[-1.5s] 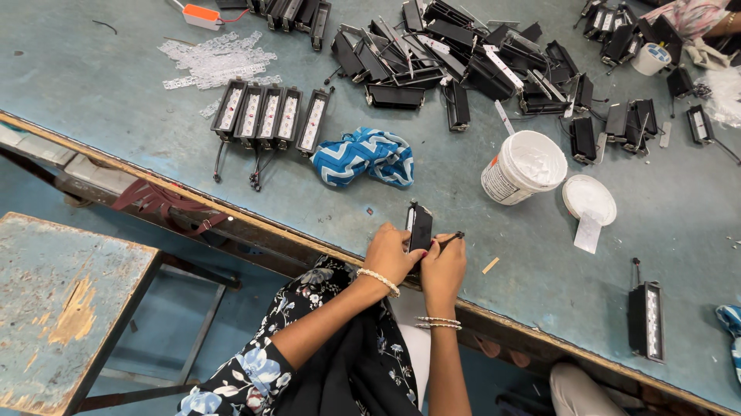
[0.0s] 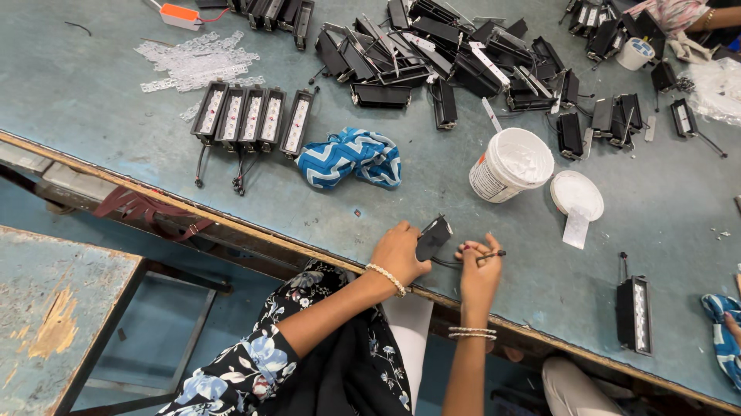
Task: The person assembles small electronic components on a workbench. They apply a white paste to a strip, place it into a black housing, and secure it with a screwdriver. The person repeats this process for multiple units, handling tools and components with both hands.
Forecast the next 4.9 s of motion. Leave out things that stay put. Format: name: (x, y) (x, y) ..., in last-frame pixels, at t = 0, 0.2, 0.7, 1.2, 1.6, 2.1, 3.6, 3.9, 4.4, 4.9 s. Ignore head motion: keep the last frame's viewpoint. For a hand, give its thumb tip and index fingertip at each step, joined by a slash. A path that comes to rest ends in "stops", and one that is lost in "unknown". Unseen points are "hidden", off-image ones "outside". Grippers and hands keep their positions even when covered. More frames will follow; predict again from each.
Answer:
black housing with fitted LED strip: (432, 239) (436, 242) (440, 253) (441, 255) (438, 252) (441, 255) (696, 319) (694, 311) hidden hidden
black housing with fitted LED strip: (634, 314) (634, 314) (634, 314) (634, 314) (634, 314) (634, 314) (634, 314) (634, 314) (636, 299) (332, 114)
blue and white zigzag cloth: (348, 159) (348, 159) (348, 159) (348, 159) (348, 159) (348, 159) (362, 157) (358, 160) (367, 192) (352, 183)
left hand: (427, 264)/(418, 238) (427, 265)/(421, 241) (425, 268)/(426, 245) (417, 270)/(431, 253) (422, 269)/(426, 259) (418, 272)/(428, 258) (361, 171)/(363, 169) (359, 173)/(361, 172) (365, 214)/(372, 210) (357, 204)/(365, 192)
right hand: (470, 246)/(486, 233) (471, 244)/(484, 231) (485, 247)/(488, 235) (473, 282)/(478, 262) (459, 271)/(462, 257) (505, 254)/(473, 250) (701, 333)/(727, 342) (682, 321)/(730, 327) (612, 278)/(645, 276) (324, 127)/(345, 110)

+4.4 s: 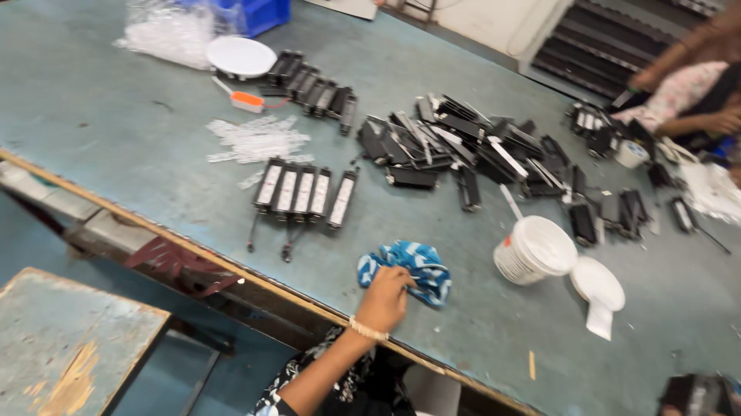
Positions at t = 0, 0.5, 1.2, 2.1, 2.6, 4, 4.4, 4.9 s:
black housing with fitted LED strip: (683, 395) (378, 197) (352, 206) stops
empty black housing with wire: (412, 178) (412, 178) (398, 168) (428, 217) (456, 293) (466, 305) (455, 316) (453, 290)
blue and white zigzag cloth: (408, 270) (399, 264) (403, 273) (392, 268) (382, 245) (379, 251) (362, 265) (363, 258)
left hand: (404, 291)/(411, 288) (397, 281)/(405, 270) (387, 289)/(403, 273) (373, 277)/(375, 268) (378, 254)/(374, 249) (378, 262)/(371, 260) (351, 274)/(354, 267) (362, 256)/(364, 238)
right hand: (654, 370)/(688, 370) (371, 209)/(390, 194) (387, 175)/(386, 153) (428, 245)/(424, 227) (465, 335)/(472, 324) (482, 341)/(492, 332) (468, 345)/(479, 342) (446, 294)/(467, 273)

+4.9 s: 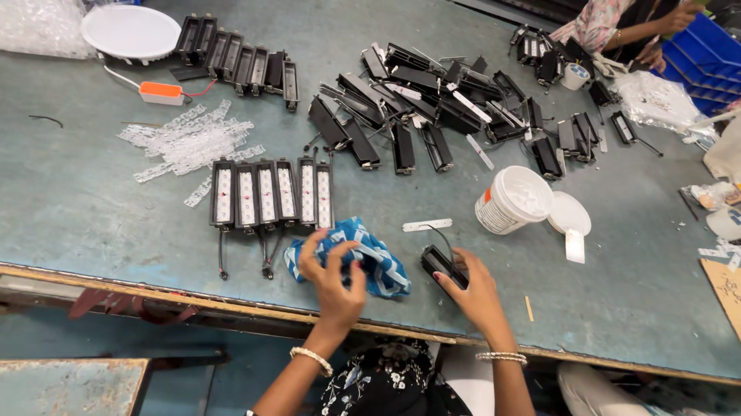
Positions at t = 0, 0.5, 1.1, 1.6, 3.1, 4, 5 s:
empty black housing with wire: (443, 269) (469, 287) (477, 297) (477, 295) (474, 274) stops
white LED strip: (427, 225) (427, 242) (422, 289) (433, 297) (437, 297) stops
flat metal scraper: (574, 245) (574, 245) (574, 245) (574, 245) (582, 252) (568, 201) (570, 209)
left hand: (355, 265)/(355, 247) (421, 247)/(420, 237) (429, 290)/(436, 285) (432, 301)/(442, 291) (435, 295)/(442, 287) (435, 291)/(442, 285) (435, 288)/(444, 277)
right hand: (440, 277)/(456, 252) (468, 296)/(469, 272) (510, 310)/(502, 283) (457, 311)/(488, 288) (580, 253)/(588, 259) (586, 193)/(574, 181) (584, 204)/(581, 196)

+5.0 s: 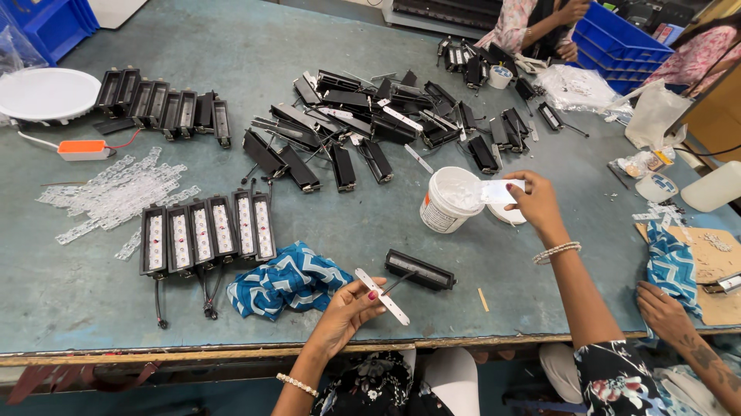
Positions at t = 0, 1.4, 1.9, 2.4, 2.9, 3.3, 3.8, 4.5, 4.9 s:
flat metal scraper: (500, 192) (418, 303) (410, 313) (404, 327) (394, 318) (400, 323) (409, 329) (424, 326) (408, 330)
right hand: (508, 187)/(505, 179) (440, 309)/(436, 296) (435, 329)/(429, 314) (436, 350)/(425, 337) (424, 335)/(413, 327) (432, 341)/(422, 333) (442, 346)/(433, 339) (463, 342)/(452, 334) (445, 347)/(435, 339)

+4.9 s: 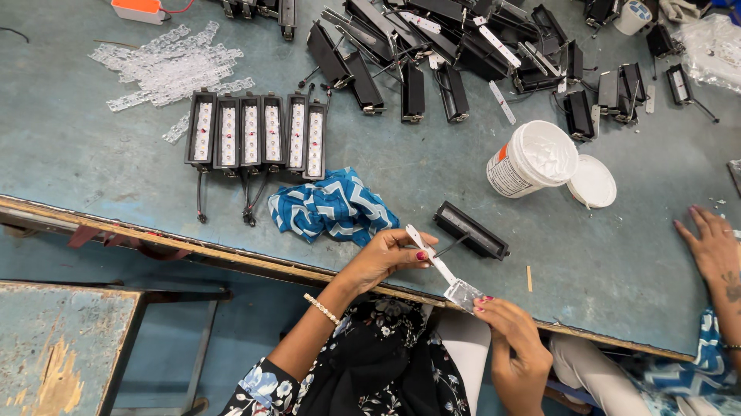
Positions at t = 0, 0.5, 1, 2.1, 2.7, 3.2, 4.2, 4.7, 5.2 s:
flat metal scraper: (467, 297) (468, 276) (449, 238) (576, 137) (563, 129) (553, 133) (544, 200) (443, 243) (435, 250)
left hand: (422, 254)/(434, 242) (423, 258)/(434, 249) (423, 258)/(432, 243) (419, 244)/(429, 229) (417, 244)/(428, 228) (417, 245)/(423, 233) (418, 249)/(425, 237) (417, 250)/(423, 242) (417, 248)/(419, 245)
right hand: (490, 320)/(483, 310) (496, 302)/(488, 289) (466, 268)/(472, 248) (589, 133)/(593, 124) (572, 127)/(576, 118) (561, 131)/(567, 120) (568, 209)/(565, 207) (450, 281)/(448, 257) (438, 287)/(437, 264)

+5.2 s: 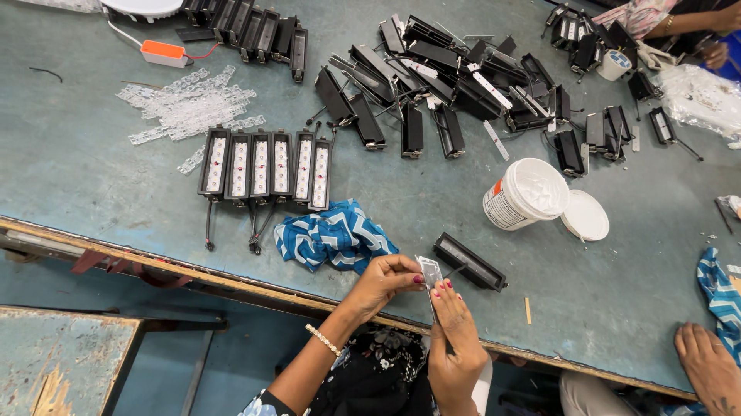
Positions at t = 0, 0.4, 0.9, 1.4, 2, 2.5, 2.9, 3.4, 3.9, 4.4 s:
flat metal scraper: (433, 277) (433, 282) (428, 290) (424, 294) (422, 293) (426, 295) (427, 298) (449, 303) (489, 277) (476, 273)
right hand: (437, 314)/(435, 291) (437, 320)/(439, 295) (430, 330)/(430, 305) (421, 333)/(421, 303) (415, 336)/(418, 304) (419, 340)/(422, 309) (423, 341)/(424, 311) (459, 337)/(458, 308) (508, 295)/(506, 292) (499, 280)/(486, 268)

